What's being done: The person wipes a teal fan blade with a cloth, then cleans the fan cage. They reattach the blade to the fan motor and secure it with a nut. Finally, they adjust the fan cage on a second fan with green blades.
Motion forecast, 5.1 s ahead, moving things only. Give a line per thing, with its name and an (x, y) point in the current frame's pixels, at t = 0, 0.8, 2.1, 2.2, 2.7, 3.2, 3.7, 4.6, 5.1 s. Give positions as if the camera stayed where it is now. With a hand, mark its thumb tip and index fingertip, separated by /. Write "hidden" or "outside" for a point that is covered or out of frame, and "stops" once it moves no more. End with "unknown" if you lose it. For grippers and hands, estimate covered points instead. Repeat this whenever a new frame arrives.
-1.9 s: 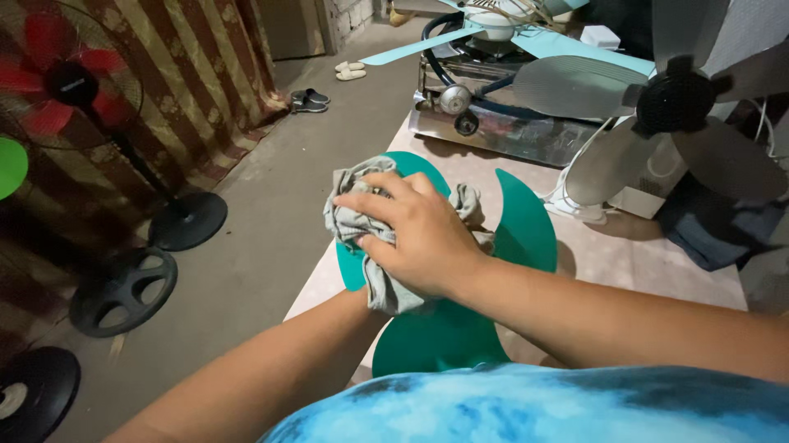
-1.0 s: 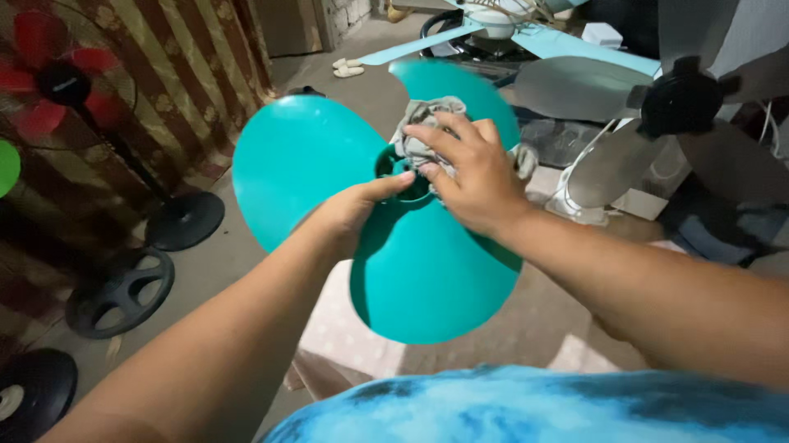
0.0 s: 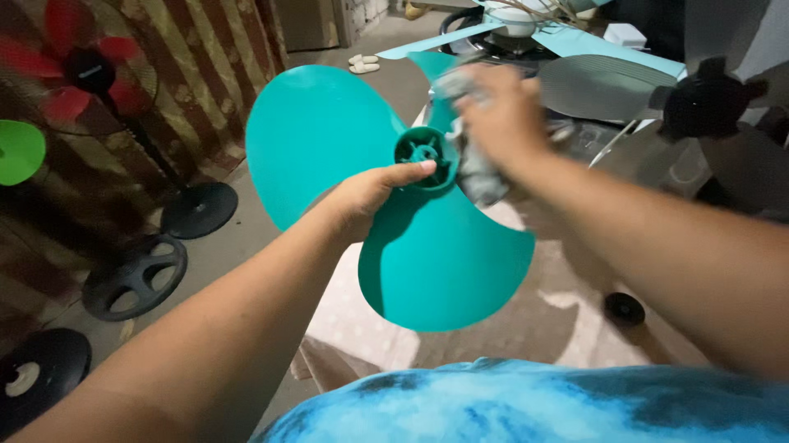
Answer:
teal three-blade fan propeller: (425, 164) (373, 118) (375, 129) (382, 128) (381, 154) (427, 220) (440, 218) (441, 216) (412, 203)
grey cloth: (469, 129) (416, 162) (495, 157) (527, 143) (532, 171) (395, 144) (388, 138) (437, 132) (538, 127)
left hand: (433, 166)/(440, 178) (383, 112)/(395, 125) (374, 114)/(355, 134) (374, 128)/(344, 131) (391, 190)/(355, 155) (435, 246)/(407, 217) (439, 251)/(415, 224) (435, 256)/(411, 225) (417, 237)/(386, 217)
right hand: (463, 106)/(468, 77) (406, 184)/(403, 143) (458, 128)/(451, 79) (499, 107)/(485, 67) (513, 138)/(524, 111) (410, 171)/(405, 146) (405, 171)/(385, 136) (433, 141)/(435, 117) (526, 107)/(540, 80)

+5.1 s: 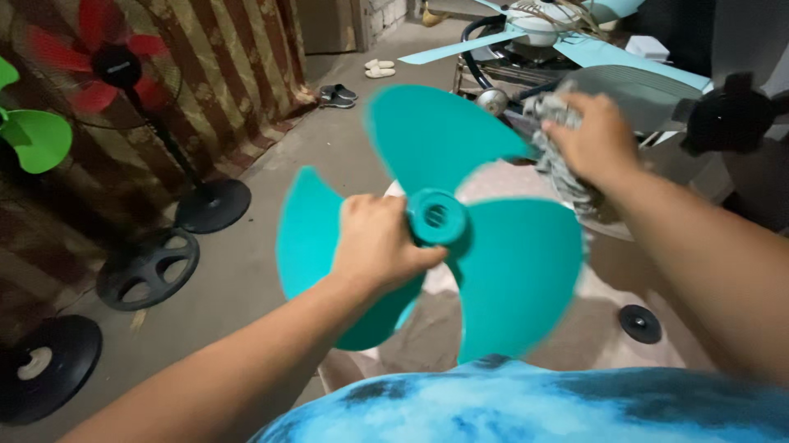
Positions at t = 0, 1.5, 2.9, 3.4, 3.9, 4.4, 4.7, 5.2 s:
teal three-blade fan propeller: (435, 219) (420, 206) (399, 183) (413, 251) (493, 277) (468, 243) stops
grey cloth: (557, 148) (457, 206) (497, 201) (625, 289) (621, 328) (490, 252) (320, 266) (142, 242)
left hand: (439, 253)/(407, 232) (399, 195)/(417, 211) (365, 187)/(390, 189) (382, 237)/(390, 249) (452, 263)/(446, 272) (319, 279)/(322, 296) (132, 339)/(134, 311) outside
right hand: (547, 128)/(561, 101) (444, 188)/(442, 167) (487, 180)/(493, 159) (625, 230)/(615, 233) (587, 283)/(576, 283) (467, 203)/(462, 212) (281, 209)/(274, 230) (111, 205)/(102, 224)

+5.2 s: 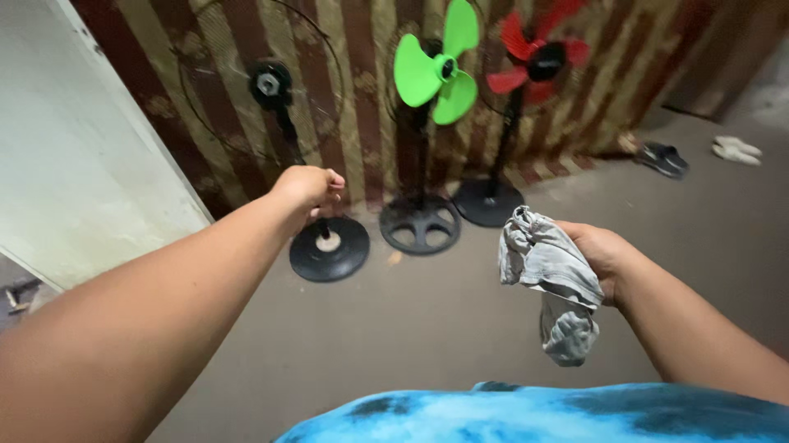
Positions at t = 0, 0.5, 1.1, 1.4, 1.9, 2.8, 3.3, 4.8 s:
grey cloth: (551, 273) (378, 156) (374, 172) (386, 206) (474, 304) outside (730, 436) (722, 133)
black bladeless stand fan with wire cage: (274, 92) (274, 92) (210, 62) (226, 74) (312, 94) (582, 233) (621, 259) (634, 223)
left hand: (332, 178)/(339, 184) (162, 41)/(142, 28) (192, 9)/outside (223, 3)/outside (322, 0)/outside (611, 130)/(655, 116) (690, 166)/(713, 156) (684, 89)/(636, 121)
right hand: (540, 226)/(522, 237) (358, 120)/(350, 129) (374, 136)/(370, 142) (393, 167)/(386, 171) (505, 262)/(485, 265) outside outside/(771, 388) (673, 169)/(685, 134)

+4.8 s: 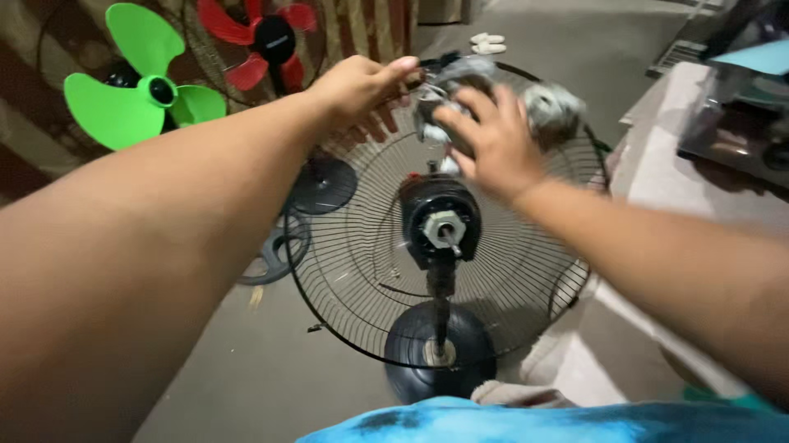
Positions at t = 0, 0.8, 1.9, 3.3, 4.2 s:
grey cloth: (475, 98) (443, 130) (380, 139) (413, 236) (375, 291)
black bladeless stand fan with wire cage: (441, 229) (435, 236) (428, 243) (411, 262) (435, 248)
left hand: (415, 60)/(398, 107) (314, 121)/(330, 139) (277, 201)/(323, 224) (267, 212)/(314, 233) (282, 224)/(344, 252)
right hand: (452, 153)/(439, 114) (441, 172)/(418, 131) (363, 194)/(318, 197) (430, 240)/(392, 229) (317, 294)/(306, 257)

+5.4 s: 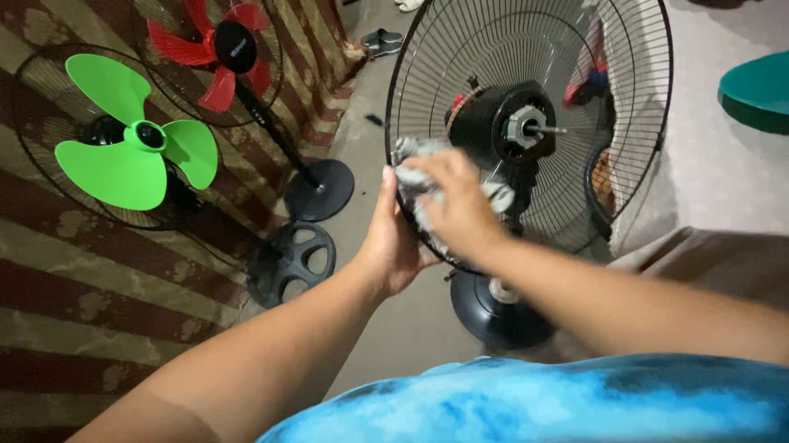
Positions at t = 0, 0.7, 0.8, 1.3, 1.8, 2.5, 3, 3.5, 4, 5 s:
grey cloth: (432, 187) (491, 185) (498, 189) (508, 179) (523, 170) (468, 242) (539, 238) (548, 254) (570, 9) (595, 128)
left hand: (383, 172)/(441, 185) (389, 165)/(437, 184) (389, 170)/(437, 186) (386, 166)/(435, 187) (384, 161)/(435, 183) (414, 208)/(434, 222) (417, 212)/(429, 222) (417, 217)/(427, 223) (419, 236)/(428, 211) (425, 240)/(431, 217)
right hand: (435, 193)/(415, 158) (509, 170)/(510, 142) (515, 178)/(521, 141) (521, 175)/(512, 142) (539, 172)/(515, 150) (484, 271)/(453, 245) (519, 253)/(505, 243) (565, 246)/(532, 237) (604, 27)/outside (591, 148)/(623, 83)

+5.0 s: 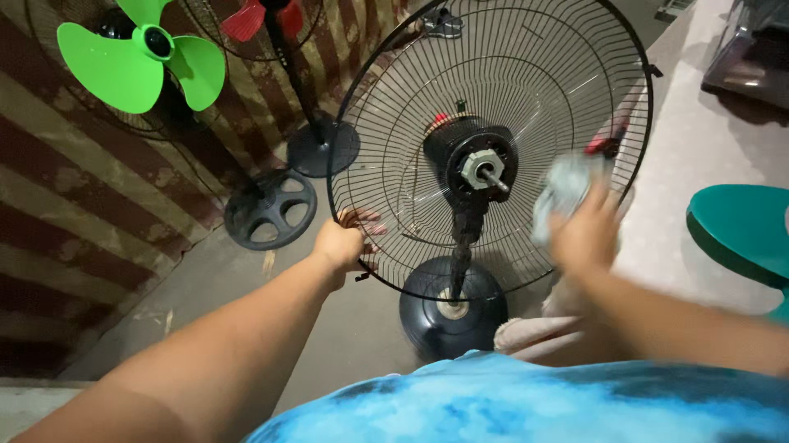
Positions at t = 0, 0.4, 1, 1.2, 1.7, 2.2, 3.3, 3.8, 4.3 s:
grey cloth: (565, 197) (393, 213) (467, 145) (496, 151) (504, 155) (471, 147) (598, 142) (477, 171) (475, 171)
black bladeless stand fan with wire cage: (478, 167) (488, 165) (463, 161) (459, 159) (464, 160) (456, 161) (473, 167) (466, 168) (464, 167)
left hand: (363, 238)/(379, 218) (370, 233)/(381, 225) (368, 228)/(385, 212) (370, 227)/(387, 212) (371, 231)/(387, 216) (367, 234)/(383, 216) (339, 160)/(295, 102) (342, 177)/(340, 75) (341, 175)/(343, 73)
right hand: (555, 215)/(605, 165) (409, 222)/(403, 165) (479, 185)/(465, 135) (490, 157)/(530, 113) (494, 152)/(518, 143) (483, 177)/(486, 120) (602, 129)/(632, 103) (483, 161)/(498, 132) (488, 167)/(502, 138)

